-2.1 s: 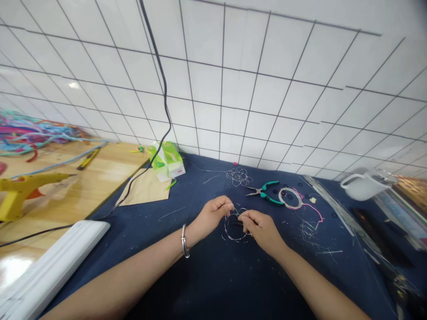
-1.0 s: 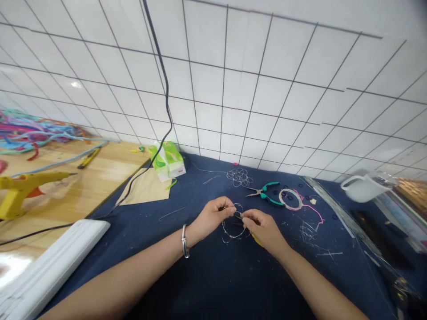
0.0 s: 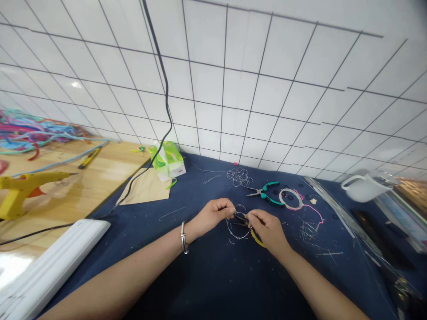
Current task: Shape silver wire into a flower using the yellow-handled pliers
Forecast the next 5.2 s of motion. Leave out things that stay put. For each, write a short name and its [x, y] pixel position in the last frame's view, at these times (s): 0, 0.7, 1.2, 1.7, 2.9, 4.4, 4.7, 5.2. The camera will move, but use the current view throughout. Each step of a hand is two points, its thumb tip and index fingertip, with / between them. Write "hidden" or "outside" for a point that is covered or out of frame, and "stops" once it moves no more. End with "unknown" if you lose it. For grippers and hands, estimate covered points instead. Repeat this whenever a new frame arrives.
silver wire flower frame: [238, 224] [240, 225] [241, 230] [241, 230] [242, 233] [238, 240] [238, 239] [242, 225]
yellow-handled pliers: [252, 229] [254, 228] [255, 229] [270, 220] [260, 235] [260, 234] [261, 233] [277, 229]
left hand: [235, 209]/[235, 214] [235, 213]/[235, 214] [238, 218]/[236, 218] [238, 216]/[237, 218] [238, 219]/[240, 223] [238, 224]/[239, 229] [237, 223]/[238, 228] [237, 212]/[237, 216]
right hand: [253, 215]/[248, 222] [256, 240]/[256, 219] [256, 232]/[252, 215] [272, 226]/[267, 217] [260, 239]/[257, 240] [263, 237]/[261, 228] [265, 238]/[260, 225] [274, 231]/[271, 226]

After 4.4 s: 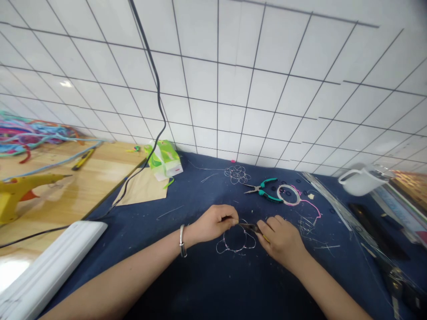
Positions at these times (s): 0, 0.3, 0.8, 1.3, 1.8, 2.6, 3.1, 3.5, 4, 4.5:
silver wire flower frame: [236, 236] [236, 236] [239, 222] [243, 226] [244, 226] [247, 227] [246, 228] [246, 229] [246, 229] [242, 226]
yellow-handled pliers: [258, 230] [258, 229] [274, 224] [249, 241] [249, 244] [250, 240] [249, 237] [249, 237] [251, 238] [266, 248]
left hand: [235, 220]/[237, 226] [235, 220]/[235, 225] [234, 209]/[235, 213] [236, 213]/[237, 216] [237, 213]/[238, 216] [239, 215]/[238, 220] [238, 216]/[238, 222] [238, 215]/[238, 221] [238, 216]/[238, 221] [236, 211]/[238, 216]
right hand: [261, 233]/[258, 224] [262, 233]/[258, 222] [271, 227]/[268, 221] [248, 238]/[243, 251] [250, 239]/[240, 254] [250, 235]/[244, 252] [247, 239]/[246, 253] [248, 238]/[246, 253] [248, 239]/[248, 251] [268, 240]/[260, 266]

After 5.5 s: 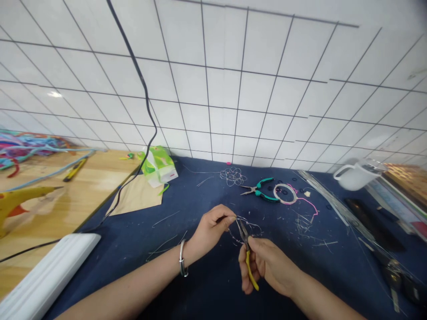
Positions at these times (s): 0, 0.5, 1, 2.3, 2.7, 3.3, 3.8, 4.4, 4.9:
left hand: [234, 217]/[236, 221] [231, 215]/[233, 218] [233, 219]/[236, 221] [234, 220]/[237, 221] [236, 223]/[240, 216] [236, 224]/[235, 221] [236, 222]/[235, 221] [237, 226]/[236, 224] [240, 227]/[238, 230]
right hand: [254, 235]/[242, 258] [255, 234]/[245, 255] [254, 235]/[243, 258] [251, 237]/[246, 255] [249, 238]/[246, 255] stops

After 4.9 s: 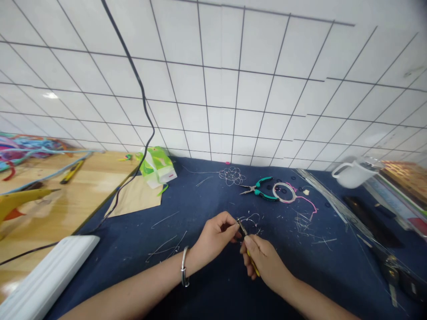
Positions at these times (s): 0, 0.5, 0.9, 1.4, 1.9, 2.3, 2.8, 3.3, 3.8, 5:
silver wire flower frame: [248, 228] [248, 227] [246, 224] [246, 228] [239, 228] [240, 244] stops
yellow-handled pliers: [248, 244] [248, 241] [248, 247] [249, 246] [287, 251] [260, 234] [256, 233] stops
left hand: [239, 225]/[237, 229] [240, 227]/[238, 231] [236, 218]/[235, 221] [235, 220]/[237, 223] [232, 218]/[234, 222] [234, 230]/[236, 233] [233, 229]/[234, 232] [233, 229]/[234, 233] [232, 229]/[234, 233] [232, 230]/[236, 236]
right hand: [248, 238]/[243, 253] [246, 237]/[247, 256] [251, 236]/[244, 256] [254, 232]/[246, 256] [278, 256]/[287, 266] [261, 239]/[263, 237] [256, 237]/[261, 233] stops

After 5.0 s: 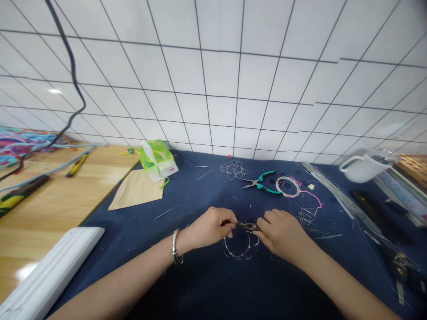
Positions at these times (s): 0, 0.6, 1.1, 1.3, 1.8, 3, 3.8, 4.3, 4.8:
silver wire flower frame: [240, 243] [238, 244] [237, 236] [235, 231] [229, 238] [127, 213] [150, 230] [214, 229] [213, 230]
yellow-handled pliers: [258, 228] [258, 230] [260, 224] [266, 214] stops
short silver wire strand: hidden hidden hidden hidden hidden [163, 226] [191, 211] [222, 228] [220, 226]
left hand: [233, 225]/[237, 231] [232, 225]/[237, 232] [233, 220]/[236, 224] [233, 216]/[234, 218] [230, 219]/[229, 219] [110, 207]/[119, 203] [139, 220]/[149, 216] [209, 218]/[211, 216] [207, 220]/[210, 219]
right hand: [259, 232]/[263, 229] [259, 232]/[264, 231] [260, 227]/[266, 225] [262, 216]/[268, 214] [248, 227]/[241, 231] [174, 216]/[174, 215] [204, 208]/[204, 211] [235, 227]/[235, 233] [229, 227]/[230, 231]

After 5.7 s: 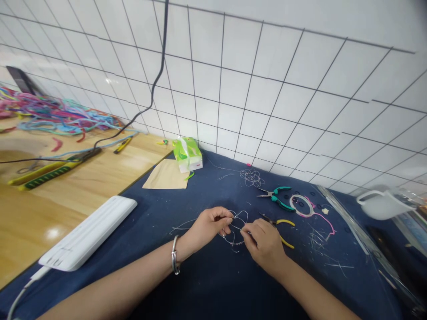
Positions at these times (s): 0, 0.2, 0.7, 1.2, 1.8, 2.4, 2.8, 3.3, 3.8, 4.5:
silver wire flower frame: [235, 231] [235, 231] [237, 235] [235, 233] [236, 233] [235, 241] [236, 242] [235, 238] [236, 239] [239, 254]
short silver wire strand: [238, 228] [238, 227] [241, 223] [236, 230] [241, 223] [243, 223] [243, 223] [247, 214] [244, 231] [242, 252]
left hand: [234, 220]/[234, 219] [233, 219]/[234, 218] [235, 224]/[235, 223] [234, 221]/[234, 223] [233, 221]/[234, 222] [235, 229]/[235, 230] [235, 228]/[235, 230] [235, 226]/[235, 227] [233, 226]/[234, 227] [238, 242]/[238, 241]
right hand: [247, 232]/[245, 234] [247, 231]/[245, 234] [250, 230]/[248, 232] [244, 237]/[242, 235] [250, 229]/[247, 227] [252, 223]/[248, 223] [251, 224]/[248, 224] [259, 218]/[255, 220] [256, 237]/[254, 243] [254, 259]/[250, 264]

